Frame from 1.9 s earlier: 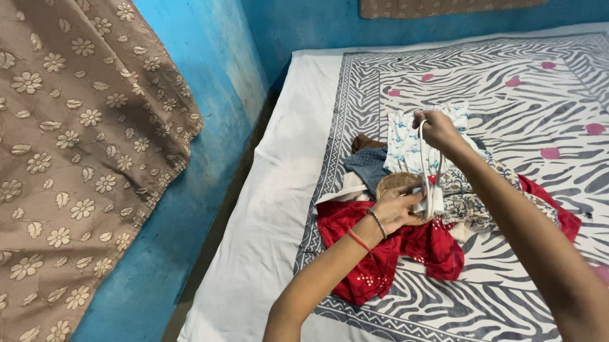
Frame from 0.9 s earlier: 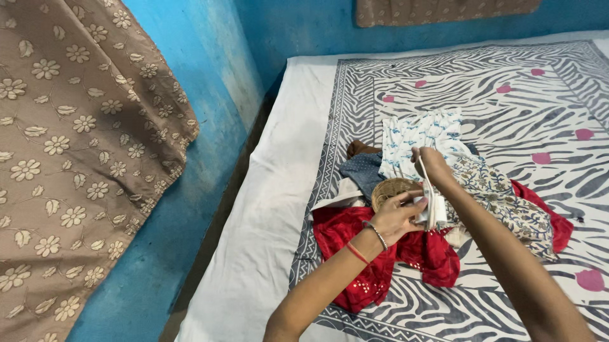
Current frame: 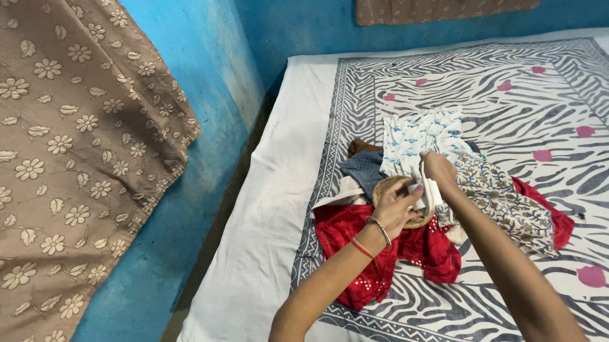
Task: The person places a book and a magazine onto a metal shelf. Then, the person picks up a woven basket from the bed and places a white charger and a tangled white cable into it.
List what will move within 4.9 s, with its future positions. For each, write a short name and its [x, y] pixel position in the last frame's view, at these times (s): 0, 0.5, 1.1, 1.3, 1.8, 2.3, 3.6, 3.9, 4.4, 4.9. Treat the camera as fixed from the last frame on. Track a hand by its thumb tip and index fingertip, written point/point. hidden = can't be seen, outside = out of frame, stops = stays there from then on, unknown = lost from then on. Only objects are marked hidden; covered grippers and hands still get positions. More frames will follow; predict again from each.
white charger with cable: [424, 194] [394, 174] [381, 174] [379, 172] [377, 169] [371, 168] [392, 190] [394, 192] [399, 198] [398, 196]
left hand: [420, 189]/[421, 183] [388, 170]/[387, 165] [372, 170]/[375, 167] [370, 167]/[372, 164] [368, 165]/[370, 161] [364, 166]/[367, 158] [387, 182]/[388, 177] [387, 184]/[390, 178] [388, 193]/[392, 182] [386, 191]/[390, 182]
right hand: [421, 155]/[426, 167] [392, 200]/[396, 208] [383, 212]/[388, 212] [390, 211]/[400, 210] [399, 205]/[404, 207] [406, 202]/[406, 201] [395, 191]/[392, 178] [394, 192]/[390, 182] [397, 186]/[392, 181] [399, 178]/[393, 182]

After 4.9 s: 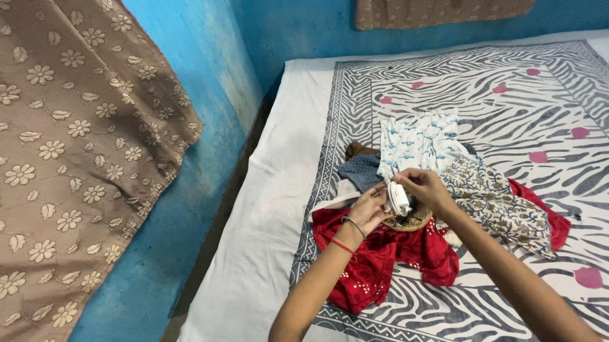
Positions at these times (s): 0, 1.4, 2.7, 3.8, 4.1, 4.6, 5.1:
white charger with cable: [398, 198] [395, 187] [398, 211] [380, 223] [381, 224] [386, 227] [386, 227]
round woven basket: [404, 205] [404, 205] [399, 198] [399, 217] stops
left hand: [385, 193]/[390, 184] [387, 188]/[383, 178] [374, 206]/[371, 203] [384, 240]/[381, 231] [384, 243]/[381, 233] [385, 243]/[381, 230] [380, 231]/[364, 218]
right hand: [398, 180]/[393, 184] [392, 190]/[390, 177] [396, 214]/[399, 202] [385, 237]/[383, 213] [389, 237]/[385, 214] [395, 228]/[393, 212] [420, 221]/[433, 206]

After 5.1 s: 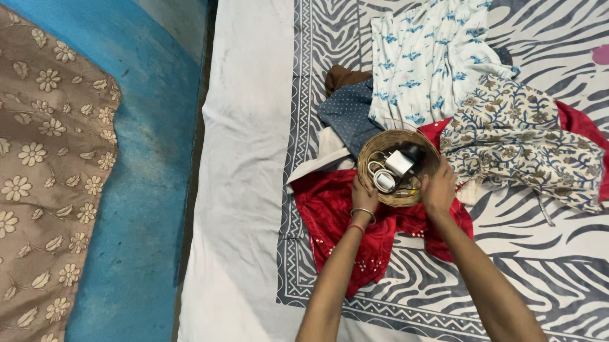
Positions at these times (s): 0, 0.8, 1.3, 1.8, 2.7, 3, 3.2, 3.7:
white charger with cable: [383, 181] [383, 187] [345, 201] [270, 232] [241, 258] stops
round woven basket: [399, 167] [400, 173] [359, 185] [276, 216] [245, 250] stops
left hand: [377, 188]/[356, 172] [375, 189]/[367, 184] [340, 200]/[328, 197] [266, 230]/[261, 228] [300, 210]/[284, 199] [355, 204]/[344, 186] [383, 212]/[374, 194] [425, 252]/[423, 239]
right hand: [427, 175]/[445, 155] [438, 183]/[447, 166] [394, 182]/[402, 169] [311, 210]/[314, 190] [320, 210]/[330, 194] [386, 204]/[400, 192] [421, 214]/[437, 202] [475, 272]/[489, 261]

